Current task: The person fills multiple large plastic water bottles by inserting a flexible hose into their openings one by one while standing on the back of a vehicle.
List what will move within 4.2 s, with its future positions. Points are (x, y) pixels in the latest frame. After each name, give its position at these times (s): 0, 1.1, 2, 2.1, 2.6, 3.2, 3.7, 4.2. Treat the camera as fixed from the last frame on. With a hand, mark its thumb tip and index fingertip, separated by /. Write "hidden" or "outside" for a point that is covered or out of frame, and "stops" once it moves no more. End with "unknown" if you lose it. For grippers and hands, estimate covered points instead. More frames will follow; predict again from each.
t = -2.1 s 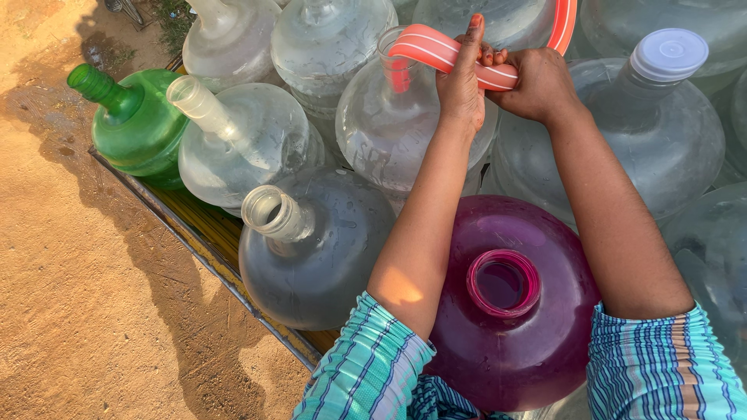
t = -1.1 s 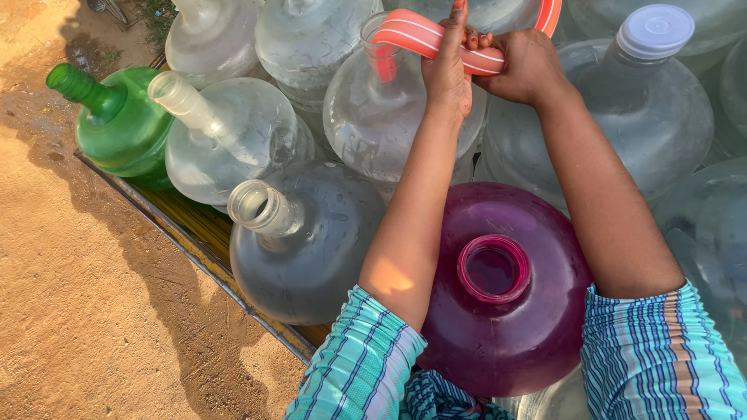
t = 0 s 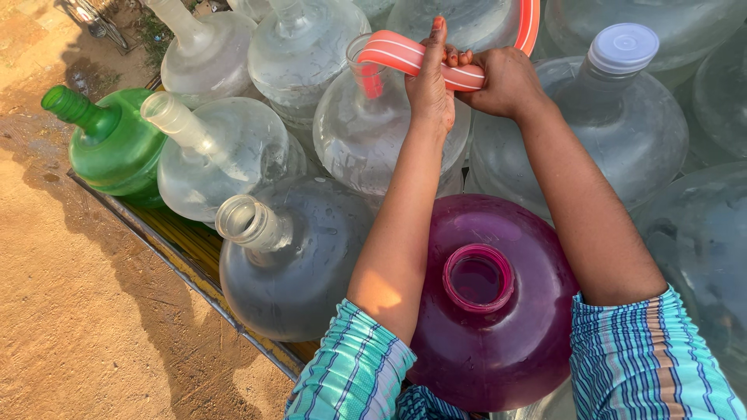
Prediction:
left hand: (440, 26)/(441, 42) (439, 30)/(436, 58) (436, 33)/(436, 59) (436, 33)/(436, 59) (435, 33)/(435, 61) (437, 35)/(439, 55) (437, 32)/(437, 58) (439, 32)/(442, 50)

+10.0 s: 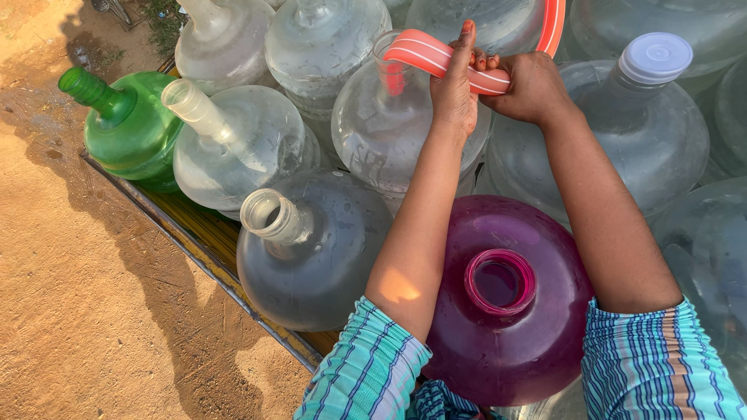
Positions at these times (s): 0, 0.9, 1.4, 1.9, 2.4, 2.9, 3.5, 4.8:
orange hose with white stripes: (488, 82) (489, 84) (489, 83) (489, 81) (491, 81) (495, 78) (490, 72) (506, 90)
left hand: (469, 30)/(474, 45) (470, 31)/(468, 54) (470, 32)/(472, 46) (471, 29)/(470, 49) (469, 31)/(467, 53) (462, 32)/(467, 53) (408, 20)/(443, 47) (477, 75)/(481, 74)
right hand: (487, 97)/(494, 81) (485, 98)/(495, 84) (482, 98)/(498, 85) (483, 97)/(492, 80) (481, 98)/(492, 78) (503, 87)/(519, 88) (510, 80)/(523, 72) (493, 105)/(511, 92)

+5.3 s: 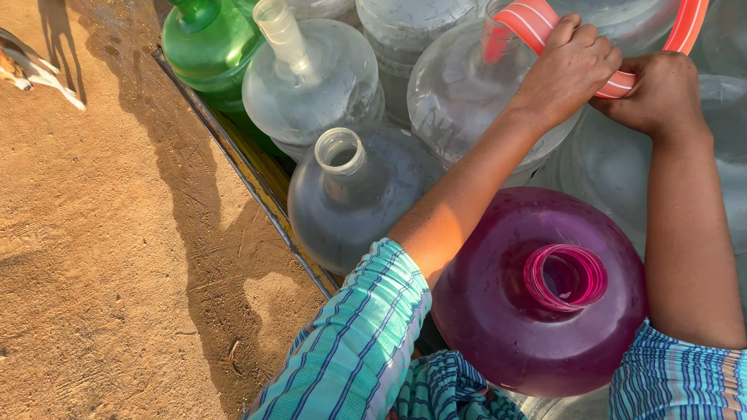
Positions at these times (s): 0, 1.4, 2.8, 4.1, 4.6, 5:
orange hose with white stripes: (617, 84) (617, 86) (629, 92) hidden (255, 140) (460, 95)
left hand: (594, 62)/(597, 62) (592, 66)/(599, 63) (603, 75)/(609, 71) (146, 182)/(145, 185) unknown
right hand: (598, 98)/(616, 85) (597, 101)/(622, 94) (610, 105)/(633, 93) (263, 162)/(261, 153) (283, 139)/(278, 132) (460, 108)/(468, 90)

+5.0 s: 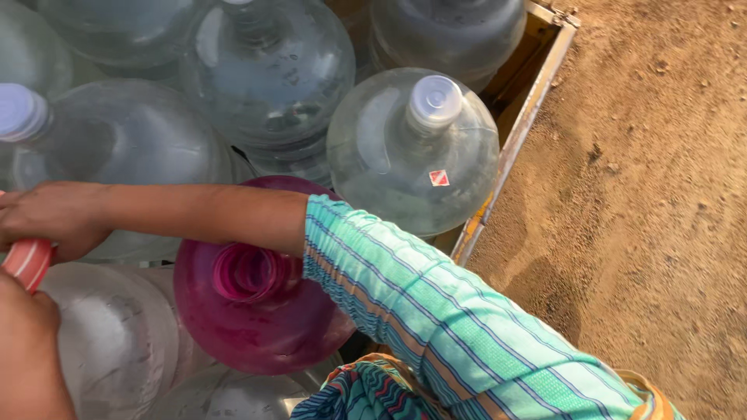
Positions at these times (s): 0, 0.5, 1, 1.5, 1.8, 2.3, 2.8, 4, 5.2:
orange hose with white stripes: (28, 261) (177, 165) (163, 137) (170, 138) (169, 137) (172, 136) (169, 137) (157, 136) (156, 140)
right hand: (48, 266)/(26, 251) (174, 178)/(156, 153) (165, 157)/(149, 138) (171, 148)/(167, 134) (172, 146)/(169, 131) (175, 143)/(169, 130) (177, 137)/(173, 129) (163, 150)/(152, 134) (163, 153)/(152, 137)

